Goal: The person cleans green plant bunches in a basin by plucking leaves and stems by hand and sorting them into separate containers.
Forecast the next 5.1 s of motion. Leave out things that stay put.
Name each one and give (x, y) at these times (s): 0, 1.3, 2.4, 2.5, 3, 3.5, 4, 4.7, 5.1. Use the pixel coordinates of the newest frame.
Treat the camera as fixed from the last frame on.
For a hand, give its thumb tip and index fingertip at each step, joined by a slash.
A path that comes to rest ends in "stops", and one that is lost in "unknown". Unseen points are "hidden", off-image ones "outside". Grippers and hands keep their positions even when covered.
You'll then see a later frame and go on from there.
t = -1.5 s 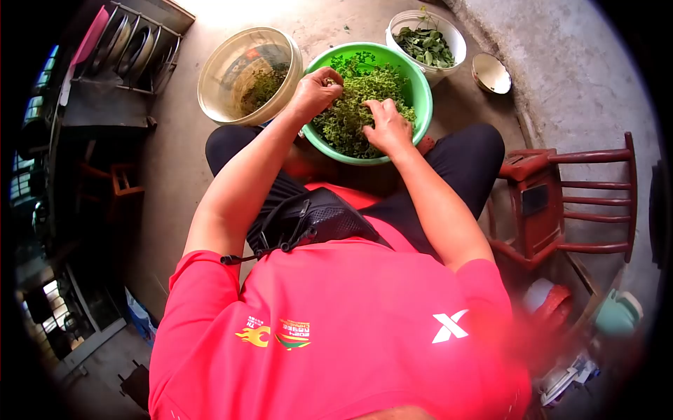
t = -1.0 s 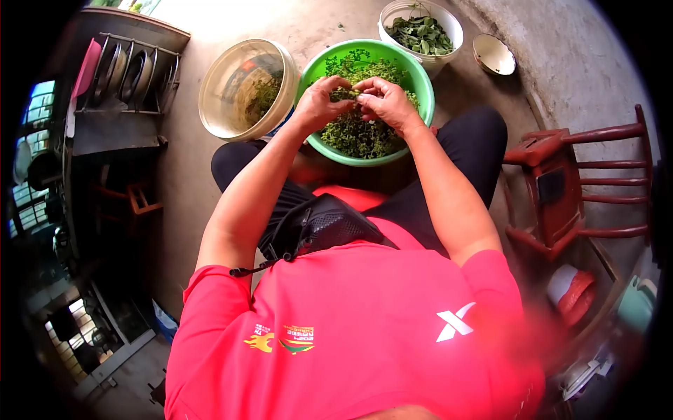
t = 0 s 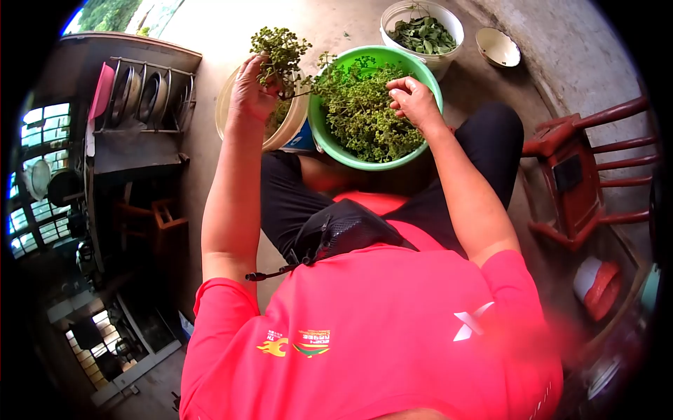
small green berry sprig: hidden (369, 94) (312, 59) (305, 52) (250, 87) hidden hidden hidden hidden
left hand: (262, 59)/(260, 56) (358, 98)/(363, 86) (290, 66)/(286, 51) (278, 63)/(274, 47) (238, 97)/(231, 85) (362, 121)/(349, 92) (373, 130)/(367, 112) (359, 117)/(356, 99) (364, 119)/(360, 100)
right hand: (393, 91)/(390, 88) (413, 83)/(409, 81) (397, 94)/(396, 91) (398, 95)/(397, 91) (399, 94)/(398, 92) (410, 105)/(413, 93) (397, 107)/(392, 101) (385, 89)/(385, 80) (384, 100)/(384, 97)

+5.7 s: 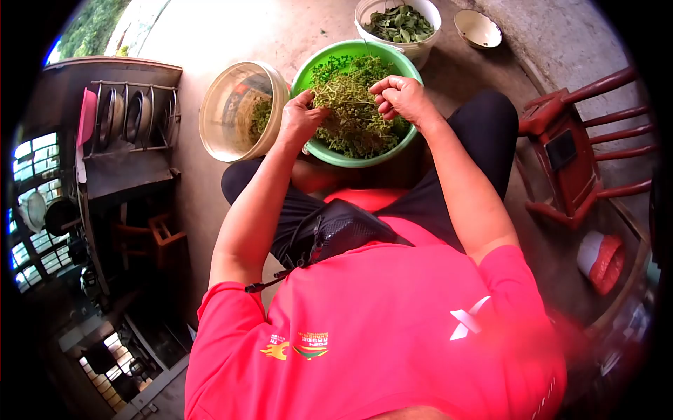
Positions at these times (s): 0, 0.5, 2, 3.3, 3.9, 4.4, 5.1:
long-stemmed green berry bunch: (343, 101) (330, 85) (333, 92) (331, 93) (324, 93) (328, 97) (330, 93)
handful of plucked green leaves: hidden hidden (380, 88) (390, 93) (419, 77) (377, 108) (369, 110)
left hand: (328, 109)/(322, 96) (315, 88)/(311, 79) (319, 103)/(312, 91) (317, 101)/(312, 93) (309, 95)/(303, 93) (311, 100)/(306, 96) (313, 100)/(319, 97)
right hand: (386, 93)/(373, 93) (370, 88)/(369, 85) (387, 73)/(382, 74) (384, 82)/(386, 89) (417, 61)/(419, 73) (361, 105)/(363, 102) (360, 99)/(362, 103)

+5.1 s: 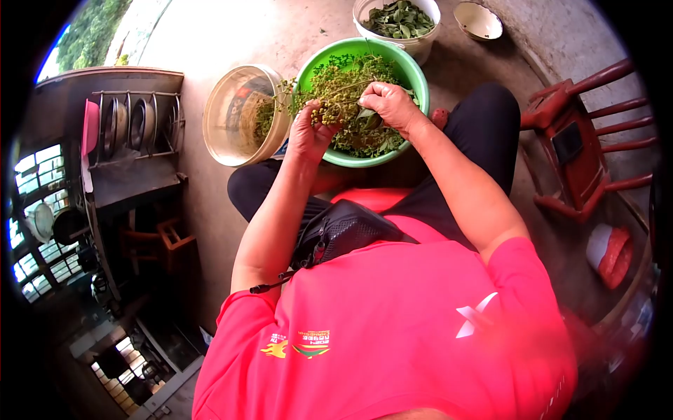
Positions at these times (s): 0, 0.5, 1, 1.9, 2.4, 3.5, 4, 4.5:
long-stemmed green berry bunch: (331, 94) (332, 96) (327, 93) (319, 97) (331, 98) (333, 97) (323, 107) (328, 107)
handful of plucked green leaves: (371, 110) (385, 105) (380, 109) (380, 115) (380, 123) hidden (367, 123) hidden
left hand: (314, 103)/(320, 98) (309, 100)/(316, 96) (297, 103)/(306, 95) (291, 107)/(302, 97) (311, 108)/(313, 101) (315, 106)/(317, 100) (300, 107)/(305, 103) (314, 113)/(310, 107)
right hand: (362, 99)/(364, 103) (376, 89)/(373, 92) (370, 94)/(367, 99) (360, 99)/(353, 102) (357, 110)/(350, 110) (360, 110)/(360, 102) (354, 112)/(350, 109) (366, 108)/(368, 108)

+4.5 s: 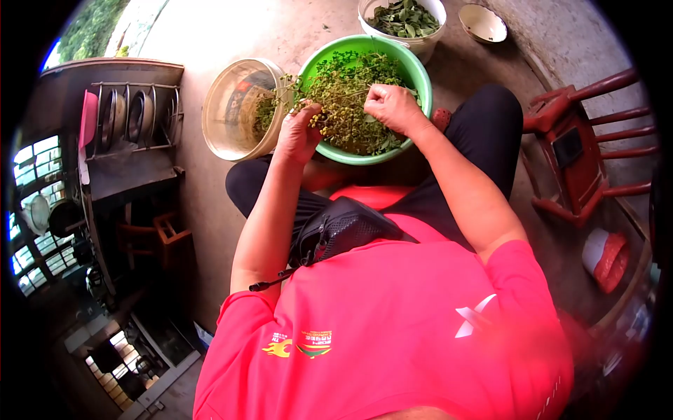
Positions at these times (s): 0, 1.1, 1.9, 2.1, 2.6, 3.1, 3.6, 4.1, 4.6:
long-stemmed green berry bunch: (331, 103) (263, 110) stops
large bushy green berry bunch: hidden hidden (341, 111) (328, 107) (337, 126) (345, 133) (339, 120) (345, 96) (357, 93)
handful of plucked green leaves: hidden (390, 86) (388, 90) (385, 89) (380, 96) (378, 128) (376, 114) (392, 91) (391, 95)
left hand: (317, 108)/(312, 103) (239, 114)/(231, 117) (328, 115)/(325, 99) (314, 102)/(308, 90) (322, 134)/(323, 117) (344, 150)/(348, 138) (323, 123)/(323, 107) (333, 103)/(335, 85) (348, 110)/(340, 72)
right hand: (369, 105)/(371, 105) (393, 71)/(391, 75) (388, 75)/(389, 80) (386, 73)/(387, 79) (379, 79)/(378, 85) (351, 118)/(358, 123) (362, 104)/(364, 109) (387, 76)/(387, 81) (390, 80)/(391, 88)

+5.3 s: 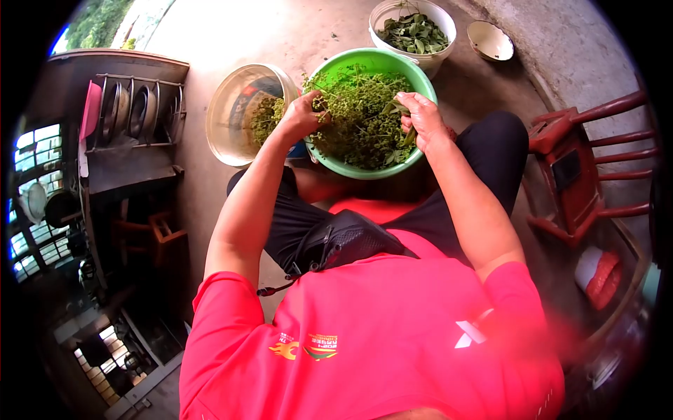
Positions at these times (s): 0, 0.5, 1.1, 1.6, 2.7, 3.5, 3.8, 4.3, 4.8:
large bushy green berry bunch: (339, 108) (303, 93) (256, 102) (233, 115) (259, 119) stops
handful of plucked green leaves: (400, 110) (406, 111) (403, 111) (401, 113) (405, 113) (404, 112) (403, 112) (403, 112) (417, 81)
left hand: (327, 116)/(322, 97) (291, 99)/(292, 97) (234, 116)/(236, 110) (225, 128)/(218, 121) (356, 159)/(351, 128) (358, 161)/(351, 135) (358, 160)/(350, 136) (360, 161)/(352, 139) (357, 160)/(352, 142)
right hand: (399, 94)/(397, 100) (401, 91)/(400, 97) (401, 94)/(400, 100) (399, 96)/(398, 102) (400, 95)/(398, 100) (399, 95)/(398, 101) (399, 95)/(398, 101) (398, 97)/(396, 102) (425, 56)/(420, 62)

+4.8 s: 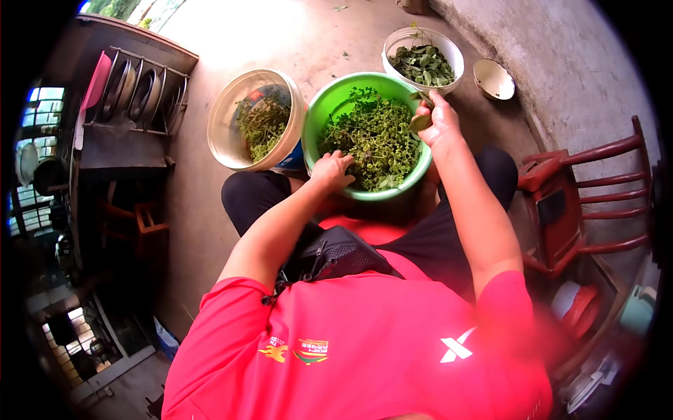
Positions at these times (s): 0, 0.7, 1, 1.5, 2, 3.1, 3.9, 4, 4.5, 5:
white plastic bucket of leaves: (423, 63) (422, 60) (422, 60) (441, 80) (455, 111) (459, 115) stops
green berry sprig with leaf: hidden hidden hidden (353, 159) (354, 152) (344, 128) (364, 145) (365, 143) (363, 147) (360, 138)
handful of plucked green leaves: (422, 111) (433, 73) hidden hidden hidden hidden hidden hidden hidden hidden
left hand: (352, 180)/(349, 162) (351, 180)/(350, 164) (352, 180)/(350, 164) (351, 179)/(350, 164) (347, 167)/(347, 157) (329, 129)/(331, 112) (350, 132)/(347, 121) (350, 130)/(348, 122) (352, 132)/(353, 122) (344, 124)/(342, 115)
right hand: (432, 89)/(427, 94) (435, 89)/(442, 77) (433, 96)/(437, 82) (448, 114)/(455, 115) (449, 134)/(457, 137) (366, 120)/(363, 114) (370, 127)/(371, 128) (375, 127)/(375, 128) (371, 137)/(366, 137) (389, 105)/(385, 105)

